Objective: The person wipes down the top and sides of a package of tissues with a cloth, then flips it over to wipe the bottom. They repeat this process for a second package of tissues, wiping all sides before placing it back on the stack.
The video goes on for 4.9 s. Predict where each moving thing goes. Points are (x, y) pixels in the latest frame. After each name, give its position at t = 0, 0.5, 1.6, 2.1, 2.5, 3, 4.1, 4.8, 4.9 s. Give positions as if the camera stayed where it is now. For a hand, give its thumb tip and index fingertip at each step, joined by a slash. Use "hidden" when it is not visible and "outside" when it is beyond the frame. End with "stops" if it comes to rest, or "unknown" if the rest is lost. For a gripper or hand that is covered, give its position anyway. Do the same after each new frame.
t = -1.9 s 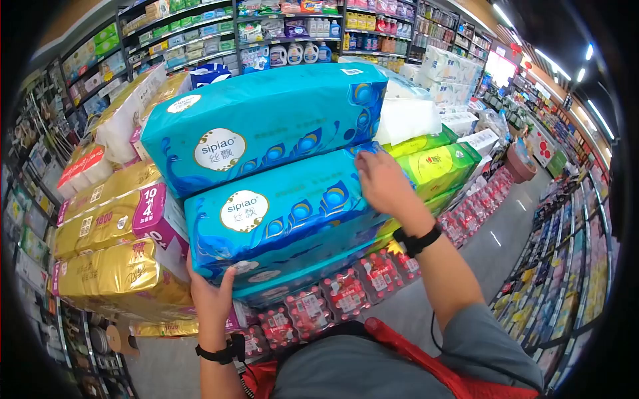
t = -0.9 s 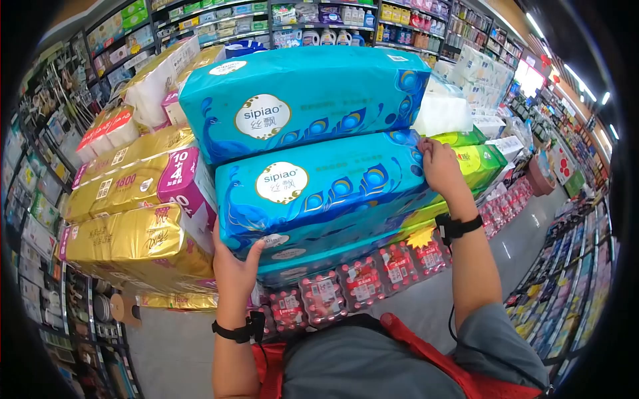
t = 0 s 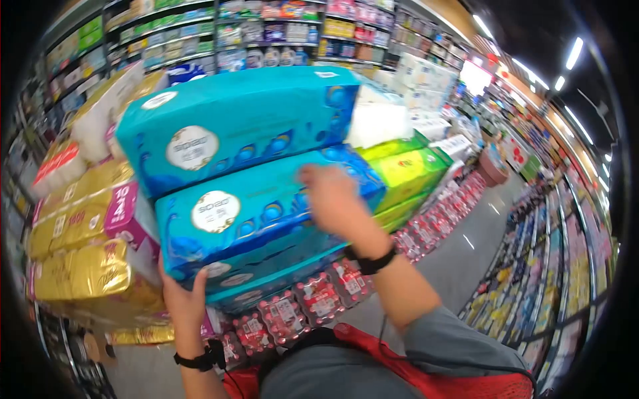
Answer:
blue Sipiao tissue package: (270, 211) (270, 211) (270, 211) (266, 215) (266, 212) (265, 213) (275, 226) (275, 219) (275, 219)
brown cloth: (306, 175) (165, 234) hidden (376, 159) (374, 167) (385, 184) (391, 216) (391, 194) (393, 195)
left hand: (202, 272)/(164, 249) (206, 273)/(170, 248) (203, 271)/(169, 244) (199, 269)/(159, 249) (212, 263)/(187, 245) (164, 257)/(155, 259) (197, 278)/(169, 271) (175, 243)/(163, 239) (176, 246)/(163, 239)
right hand: (312, 189)/(304, 179) (177, 265)/(168, 240) (172, 258)/(166, 239) (377, 167)/(377, 155) (370, 167)/(370, 159) (387, 181)/(380, 171) (392, 193)/(388, 180) (386, 168)/(381, 162) (388, 170)/(383, 164)

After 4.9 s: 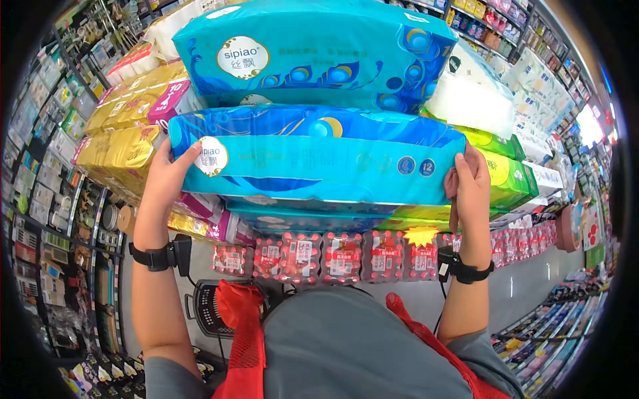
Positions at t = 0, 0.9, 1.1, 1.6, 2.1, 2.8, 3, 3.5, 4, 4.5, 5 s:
blue Sipiao tissue package: (316, 155) (313, 136) stops
brown cloth: (452, 188) (465, 155) (467, 163) (391, 118) (258, 121) (335, 109) (427, 119) (413, 107) (385, 108) (443, 130) (447, 132)
left hand: (196, 143)/(193, 135) (202, 142)/(188, 114) (233, 163)/(229, 129) (232, 159)/(220, 122) (233, 159)/(215, 123) (236, 158)/(215, 124) (237, 159)/(216, 123) (220, 160)/(201, 129) (210, 160)/(196, 132) (297, 146)/(278, 103) (249, 153)/(233, 107)
right hand: (458, 155)/(457, 146) (472, 148)/(470, 137) (478, 156)/(477, 144) (393, 133)/(397, 117) (270, 145)/(257, 121) (338, 128)/(334, 111) (423, 134)/(427, 118) (403, 118)/(410, 104) (383, 132)/(383, 110) (439, 148)/(453, 128) (444, 150)/(456, 135)

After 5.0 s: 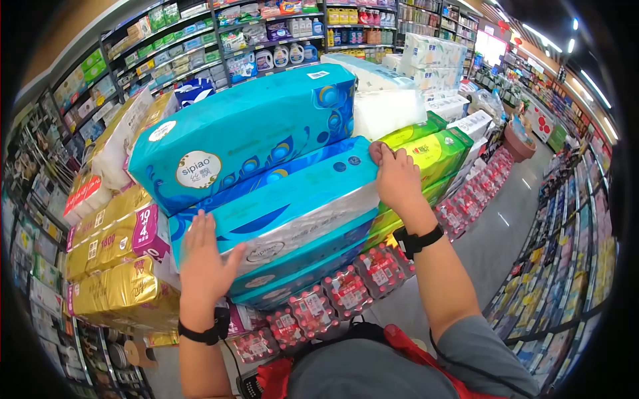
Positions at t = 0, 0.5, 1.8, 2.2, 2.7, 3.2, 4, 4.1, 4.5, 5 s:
brown cloth: (377, 152) (260, 191) (230, 217) (317, 162) (393, 146) (350, 149) (369, 141) (382, 145) (198, 227) (266, 185)
left hand: (242, 247)/(209, 214) (222, 256)/(186, 228) (224, 261)/(187, 225) (224, 259)/(187, 224) (225, 259)/(187, 225) (224, 261)/(186, 226) (224, 261)/(187, 227) (224, 262)/(186, 228) (214, 260)/(168, 226) (218, 277)/(190, 260)
right hand: (382, 166)/(385, 149) (270, 217)/(259, 196) (249, 240)/(233, 218) (320, 193)/(316, 171) (391, 155)/(386, 148) (356, 161)/(347, 152) (376, 154)/(369, 147) (388, 155)/(382, 147) (210, 255)/(195, 232) (273, 212)/(260, 189)

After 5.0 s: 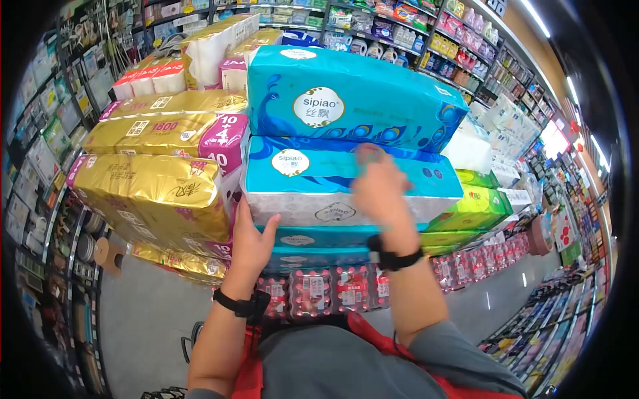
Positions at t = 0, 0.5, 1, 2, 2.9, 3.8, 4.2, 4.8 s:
brown cloth: (368, 156) (383, 151) (286, 161) (427, 167) (324, 149) (404, 160) (393, 165) (312, 149)
left hand: (275, 217)/(253, 187) (265, 212)/(246, 191) (272, 206)/(258, 166) (264, 215)/(236, 172) (259, 211)/(231, 174) (275, 210)/(263, 182) (275, 212)/(264, 182) (281, 207)/(246, 177)
right hand: (363, 182)/(360, 156) (392, 164)/(381, 143) (302, 175)/(286, 158) (426, 181)/(424, 164) (327, 181)/(320, 150) (417, 173)/(416, 146) (398, 183)/(394, 156) (305, 161)/(302, 150)

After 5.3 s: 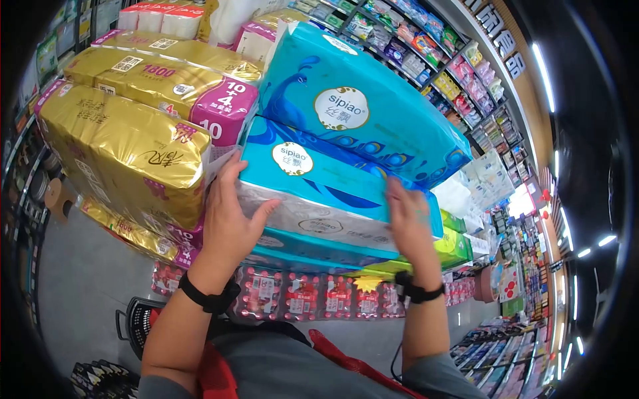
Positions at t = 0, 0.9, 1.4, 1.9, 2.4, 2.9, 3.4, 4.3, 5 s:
brown cloth: (393, 188) (438, 220) (277, 138) (390, 182) (380, 184) stops
left hand: (272, 202)/(243, 162) (269, 204)/(232, 162) (269, 202)/(235, 161) (269, 203)/(233, 163) (469, 375)/(487, 372) (391, 362)/(399, 351) (251, 360)/(250, 359) (247, 359)/(245, 360) (216, 361)/(211, 362)
right hand: (391, 201)/(390, 185) (438, 220)/(437, 213) (276, 161)/(280, 141) (386, 199)/(385, 181) (374, 203)/(384, 181) stops

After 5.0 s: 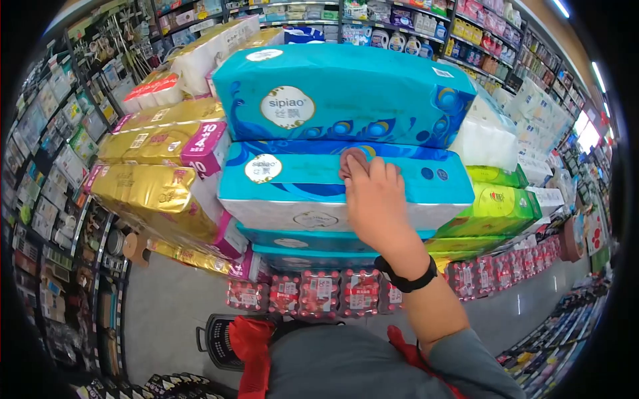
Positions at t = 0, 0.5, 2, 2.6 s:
brown cloth: (352, 162) (242, 171) (458, 174) (430, 165)
left hand: (263, 356)/(261, 358) (225, 188)/(222, 165) (233, 191)/(229, 172) (235, 193)/(229, 172)
right hand: (350, 185)/(354, 160) (251, 189)/(246, 170) (449, 188)/(448, 173) (428, 179)/(424, 169)

